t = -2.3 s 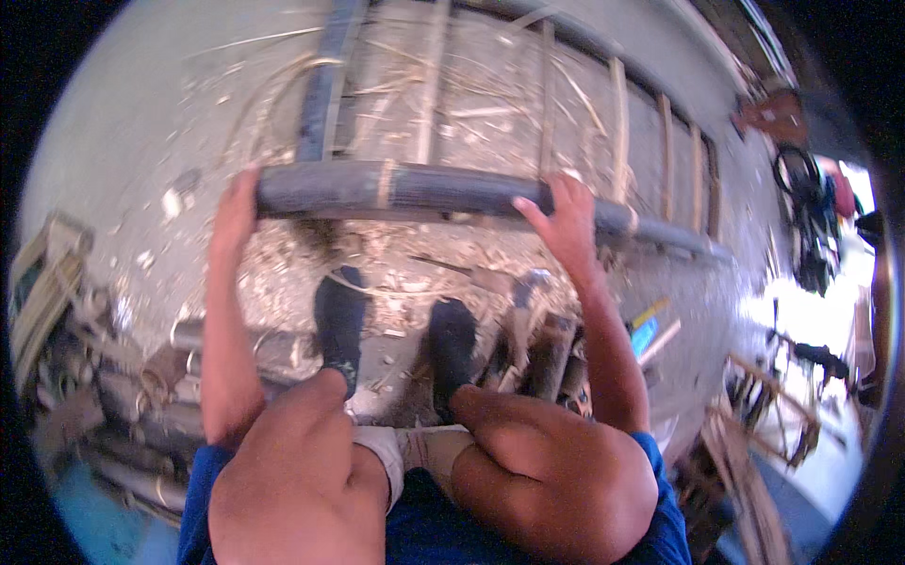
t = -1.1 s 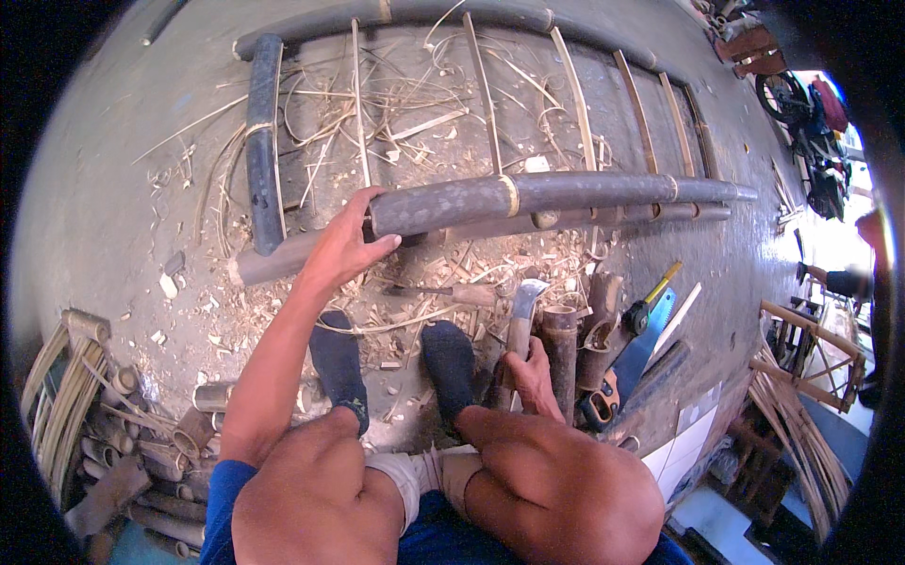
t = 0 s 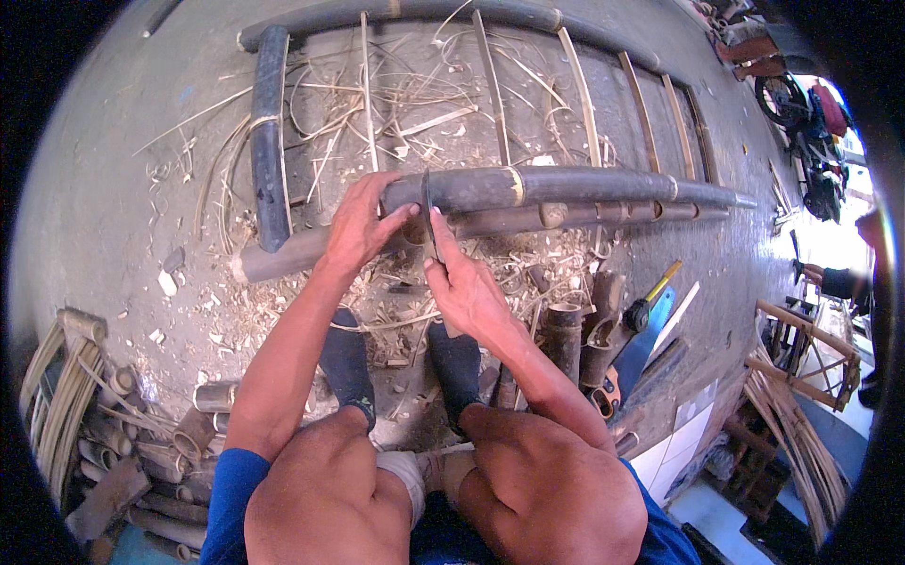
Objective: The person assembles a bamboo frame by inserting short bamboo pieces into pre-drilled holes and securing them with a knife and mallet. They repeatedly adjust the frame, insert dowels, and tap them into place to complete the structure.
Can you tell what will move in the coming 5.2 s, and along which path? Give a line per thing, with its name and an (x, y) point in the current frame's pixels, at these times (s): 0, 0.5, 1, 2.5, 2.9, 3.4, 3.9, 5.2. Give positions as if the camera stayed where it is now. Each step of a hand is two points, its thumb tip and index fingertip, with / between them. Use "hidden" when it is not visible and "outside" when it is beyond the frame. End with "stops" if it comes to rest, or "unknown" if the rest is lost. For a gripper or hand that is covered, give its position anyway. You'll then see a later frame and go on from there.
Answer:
long dark bamboo pole: (619, 184) (620, 185) (622, 186) (619, 186) (623, 184) (619, 183) (624, 181) (599, 187)
curved knife with wooden handle: (431, 240) (431, 242) (442, 252) (430, 250) (446, 247) (430, 242) (439, 240) (501, 300)
left hand: (413, 211)/(396, 176) (407, 220)/(397, 175) (408, 214)/(395, 175) (409, 204)/(397, 175) (411, 210)/(398, 171) (414, 211)/(398, 172) (413, 213)/(397, 173) (401, 235)/(393, 183)
right hand: (431, 264)/(442, 213) (431, 268)/(440, 213) (439, 275)/(450, 224) (430, 275)/(441, 221) (442, 271)/(454, 220) (431, 267)/(440, 215) (437, 262)/(447, 211) (569, 250)/(590, 206)

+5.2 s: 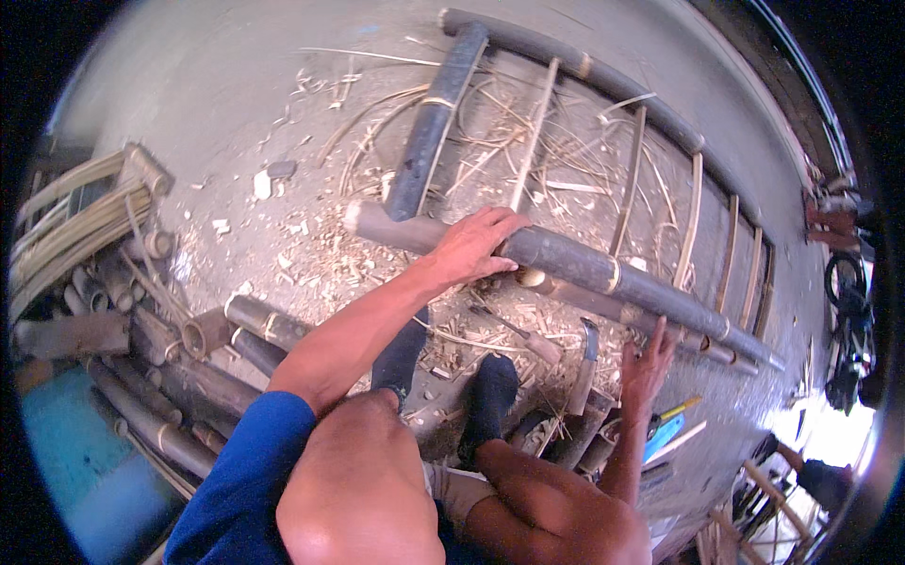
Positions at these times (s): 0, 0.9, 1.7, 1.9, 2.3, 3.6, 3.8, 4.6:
long dark bamboo pole: (682, 308) (614, 288) (603, 284) stops
left hand: (509, 267)/(525, 221) (360, 198)/(360, 200) (368, 200)/(371, 193) stops
right hand: (624, 346)/(659, 318) (559, 273)/(580, 224) stops

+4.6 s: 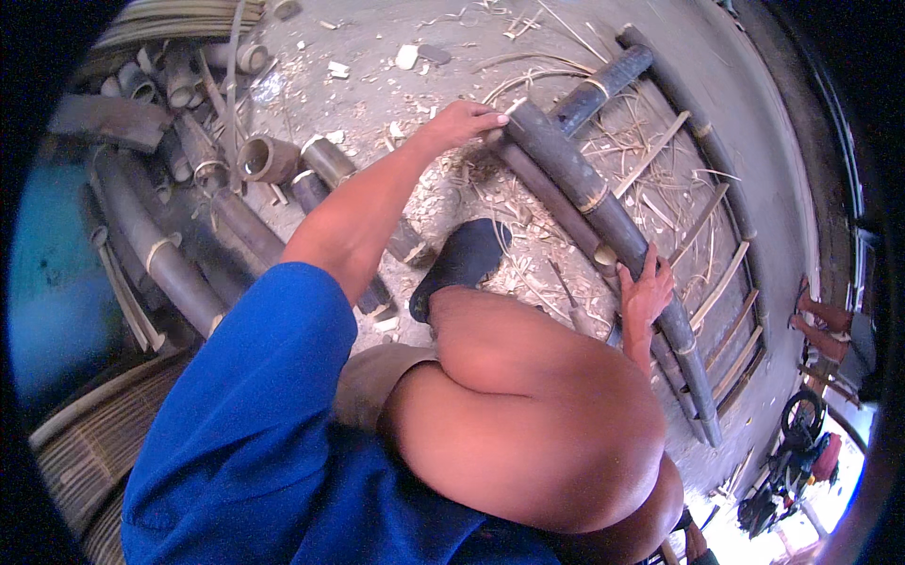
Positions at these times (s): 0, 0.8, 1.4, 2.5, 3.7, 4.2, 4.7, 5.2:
curved knife with wooden handle: (614, 333) (614, 333) (614, 333) (614, 359) (608, 303) (605, 284) stops
left hand: (504, 123)/(497, 122) (476, 104)/(473, 106) (560, 209)/(608, 186) (568, 219)/(612, 195) (579, 229)/(613, 201) stops
right hand: (621, 269)/(653, 243) (610, 266)/(641, 243) (608, 255)/(634, 235) (583, 346)/(595, 348) (567, 284)/(559, 282) (567, 262)/(558, 271) stops

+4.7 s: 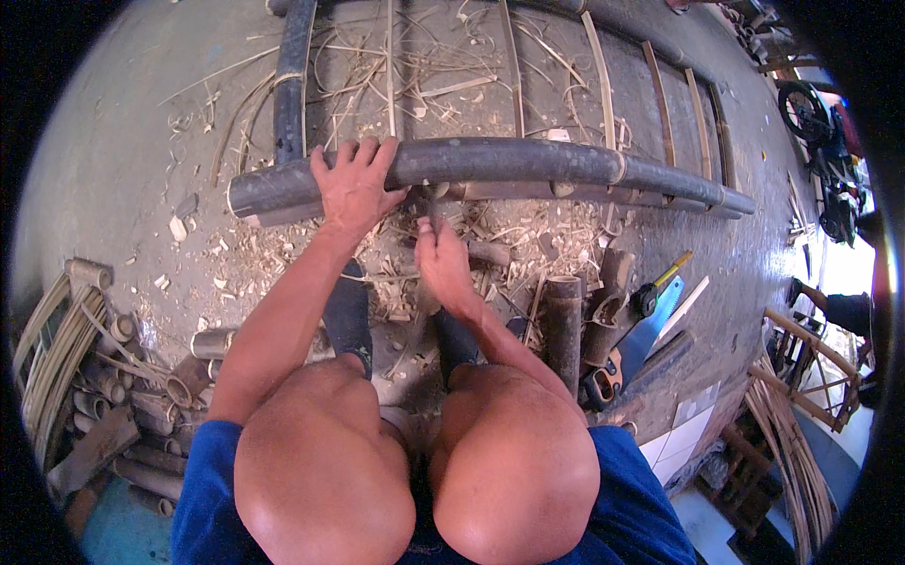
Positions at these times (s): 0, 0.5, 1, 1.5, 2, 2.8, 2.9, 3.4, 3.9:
long dark bamboo pole: (509, 160) (508, 159) (508, 159) (509, 158) (515, 158) (518, 159) (518, 158) (511, 157) (537, 154)
curved knife with wooden handle: (428, 233) (429, 236) (425, 232) (429, 230) (467, 234) (459, 223) (459, 222) (558, 168) (635, 259)
right hand: (426, 225)/(426, 234) (420, 224)/(427, 232) (416, 219)/(424, 227) (422, 224)/(428, 228) (458, 227)/(463, 231) (451, 215)/(457, 222) (451, 215)/(457, 222) (522, 176)/(519, 169) (615, 245)/(619, 235)

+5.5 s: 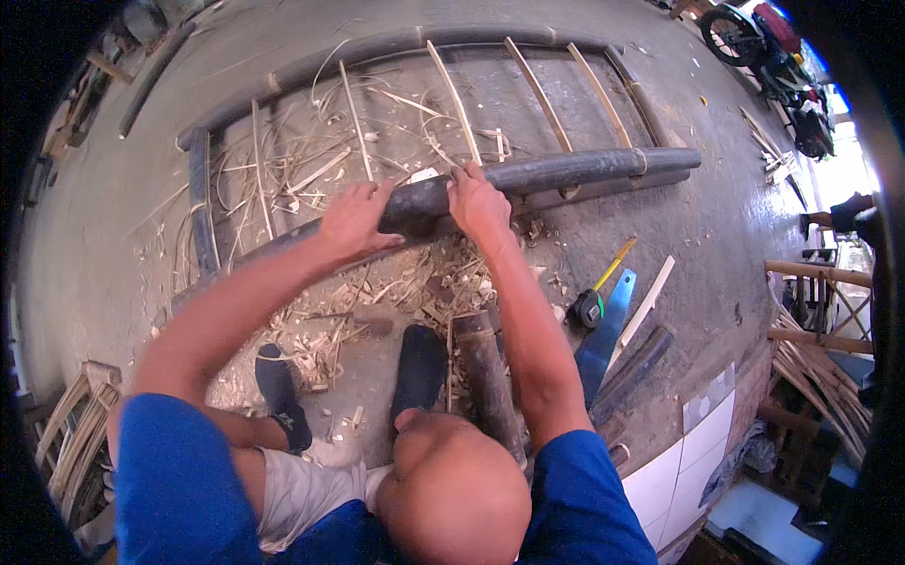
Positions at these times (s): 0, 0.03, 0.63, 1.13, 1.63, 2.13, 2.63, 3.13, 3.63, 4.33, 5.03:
curved knife with wooden handle: (464, 181) (465, 181) (452, 249) (442, 250) (450, 267) (433, 246) (433, 244) (454, 231) (431, 244) (507, 163) (499, 175)
left hand: (395, 241)/(389, 179) (401, 239)/(393, 179) (408, 228)/(398, 181) (408, 228)/(398, 180) (408, 229)/(398, 182) (408, 229)/(399, 180) (403, 230)/(399, 179) (405, 227)/(397, 181) (405, 230)/(398, 180) (404, 228)/(397, 181) (455, 209)/(447, 155)
right hand: (452, 184)/(456, 173) (452, 184)/(456, 173) (450, 248)/(455, 254) (437, 255)/(448, 262) (445, 269)/(454, 276) (429, 246)/(437, 254) (428, 247)/(437, 255) (444, 227)/(454, 235) (426, 249)/(436, 256) (495, 162)/(506, 170) (489, 170)/(498, 165)

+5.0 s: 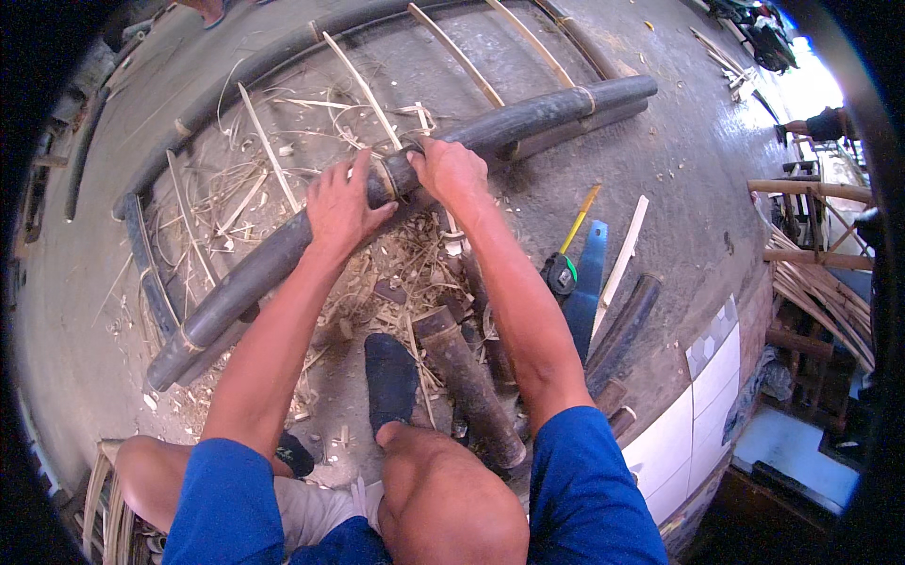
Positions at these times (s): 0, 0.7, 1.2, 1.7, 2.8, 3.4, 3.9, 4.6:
curved knife with wooden handle: (424, 158) (426, 218) (421, 218) (467, 143) (505, 321) (522, 327) (479, 361) (416, 409)
short notched bamboo piece: (495, 300) (495, 300) (495, 300) (495, 300) (495, 300) (495, 300) (575, 348) (659, 329)
left hand: (386, 207)/(362, 154) (393, 205)/(369, 172) (392, 206)/(369, 171) (388, 206)/(370, 168) (370, 204)/(365, 156) (372, 207)/(370, 160) stops
right hand: (411, 156)/(422, 148) (421, 223)/(432, 231) (417, 220)/(427, 226) (440, 158)/(444, 170) (483, 341)/(511, 321) (499, 340)/(526, 330) (552, 366)/(576, 357) (648, 291)/(651, 291)

